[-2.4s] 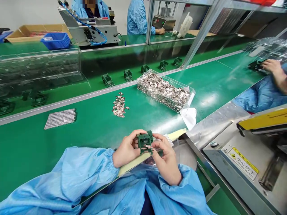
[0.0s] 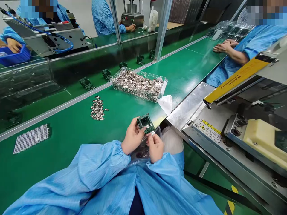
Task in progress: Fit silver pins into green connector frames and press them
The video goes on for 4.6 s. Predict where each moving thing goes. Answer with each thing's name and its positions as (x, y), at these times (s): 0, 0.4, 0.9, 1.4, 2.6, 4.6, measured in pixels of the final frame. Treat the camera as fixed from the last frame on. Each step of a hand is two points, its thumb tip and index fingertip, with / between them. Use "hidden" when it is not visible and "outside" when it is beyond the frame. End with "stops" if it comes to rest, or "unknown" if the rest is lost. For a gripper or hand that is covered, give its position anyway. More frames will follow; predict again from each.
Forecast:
green connector frame: (145, 124) (143, 127) (142, 127) (144, 130) outside hidden
green connector frame: hidden hidden hidden outside outside (186, 142)
left hand: (149, 126)/(144, 121) (144, 129)/(141, 122) (143, 129)/(140, 122) (142, 133)/(143, 124) (257, 154)/(263, 137) (185, 143)/(195, 134)
right hand: (148, 133)/(145, 139) (146, 139)/(144, 147) (143, 146)/(144, 152) (149, 133)/(148, 133) outside unknown

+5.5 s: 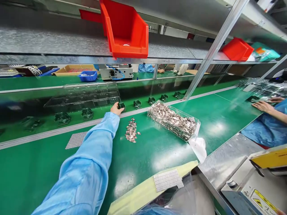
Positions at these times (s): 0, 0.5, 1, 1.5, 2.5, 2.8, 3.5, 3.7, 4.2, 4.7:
green connector frame: (121, 106) (127, 105) stops
green connector frame: (87, 113) (88, 112) (114, 145) (118, 155) (157, 181) (156, 183) (157, 187) (162, 192) (178, 171) (180, 171)
left hand: (126, 109)/(119, 103) (92, 112)/(89, 107) (114, 151)/(114, 141) (121, 164)/(118, 141) (157, 190)/(157, 172) (155, 184)/(157, 174) (156, 188)/(158, 178) (161, 194)/(163, 182) (180, 176)/(172, 164) (181, 173)/(174, 161)

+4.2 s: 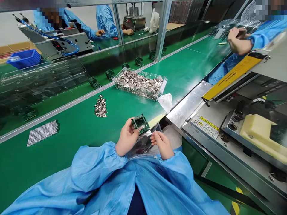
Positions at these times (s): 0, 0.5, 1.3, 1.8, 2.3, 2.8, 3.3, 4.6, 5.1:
green connector frame: hidden hidden hidden outside outside outside outside (191, 133) (125, 88)
green connector frame: (141, 124) (144, 124) (143, 123) (146, 125) (148, 129) (225, 162) outside hidden hidden
left hand: (144, 127)/(139, 121) (145, 125)/(141, 118) (143, 124)/(141, 118) (144, 128)/(144, 121) (145, 130)/(146, 123) (187, 144)/(196, 125) outside (195, 137)/(196, 126) (124, 95)/(123, 84)
right hand: (153, 132)/(151, 137) (146, 134)/(142, 139) (148, 143)/(147, 145) (147, 127)/(147, 127) (149, 128)/(152, 129) (241, 180)/(246, 149) outside unknown

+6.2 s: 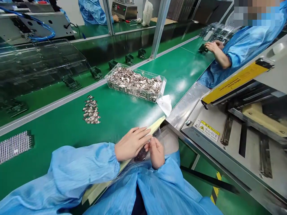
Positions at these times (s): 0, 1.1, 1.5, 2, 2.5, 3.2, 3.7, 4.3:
green connector frame: (16, 107) (16, 107) (16, 107) (16, 107) (16, 107) (47, 134) (62, 141) (112, 133)
small white gridded sheet: hidden hidden (143, 141) (141, 135) (138, 137) (135, 142) stops
left hand: (145, 143)/(152, 137) (145, 145)/(152, 138) (137, 140)/(144, 132) (128, 137)/(132, 129) (33, 99)/outside (61, 136)/(46, 137) (75, 147)/(58, 127) (126, 142)/(115, 129)
right hand: (152, 138)/(146, 145) (149, 145)/(145, 154) (147, 143)/(140, 152) (142, 140)/(144, 150) unknown

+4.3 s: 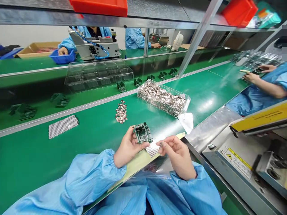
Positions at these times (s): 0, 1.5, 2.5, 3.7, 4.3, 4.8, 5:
green connector frame: (143, 133) (150, 148) (152, 153) (171, 146) (165, 141) (170, 145) (171, 146)
left hand: (150, 144)/(142, 131) (149, 149)/(149, 140) (150, 153)/(152, 145) (166, 148)/(169, 139) (166, 143)/(164, 135) (167, 147)/(168, 138) (167, 148)/(169, 139)
right hand: (161, 141)/(160, 144) (156, 148)/(153, 149) (157, 152)/(159, 154) (162, 159)/(159, 168) (175, 159)/(171, 158) (170, 146)/(170, 148) (171, 146)/(171, 150)

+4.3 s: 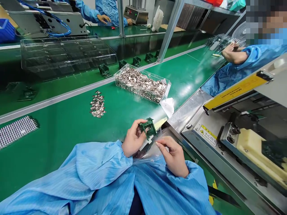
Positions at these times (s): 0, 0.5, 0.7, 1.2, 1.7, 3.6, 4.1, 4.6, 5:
green connector frame: (274, 152) (274, 152) (274, 152) (274, 152) (274, 152) (192, 136) (91, 60) (76, 73) (76, 73)
green connector frame: (148, 128) (152, 132) (153, 133) (152, 135) (262, 182) hidden hidden hidden hidden
green connector frame: (25, 93) (25, 93) (25, 93) (25, 93) (25, 93) (25, 93) (25, 93) (38, 90) (45, 89)
left hand: (148, 130)/(146, 123) (149, 134)/(150, 125) (149, 135)/(151, 126) (150, 137)/(150, 127) (222, 155)/(227, 135) (197, 139)/(198, 131) (99, 65)/(89, 55) (64, 76)/(53, 68) (54, 90)/(51, 83)
right hand: (157, 143)/(154, 143) (151, 133)/(152, 134) (152, 133)/(153, 136) (155, 138)/(159, 135) (265, 193)/(279, 175) unknown

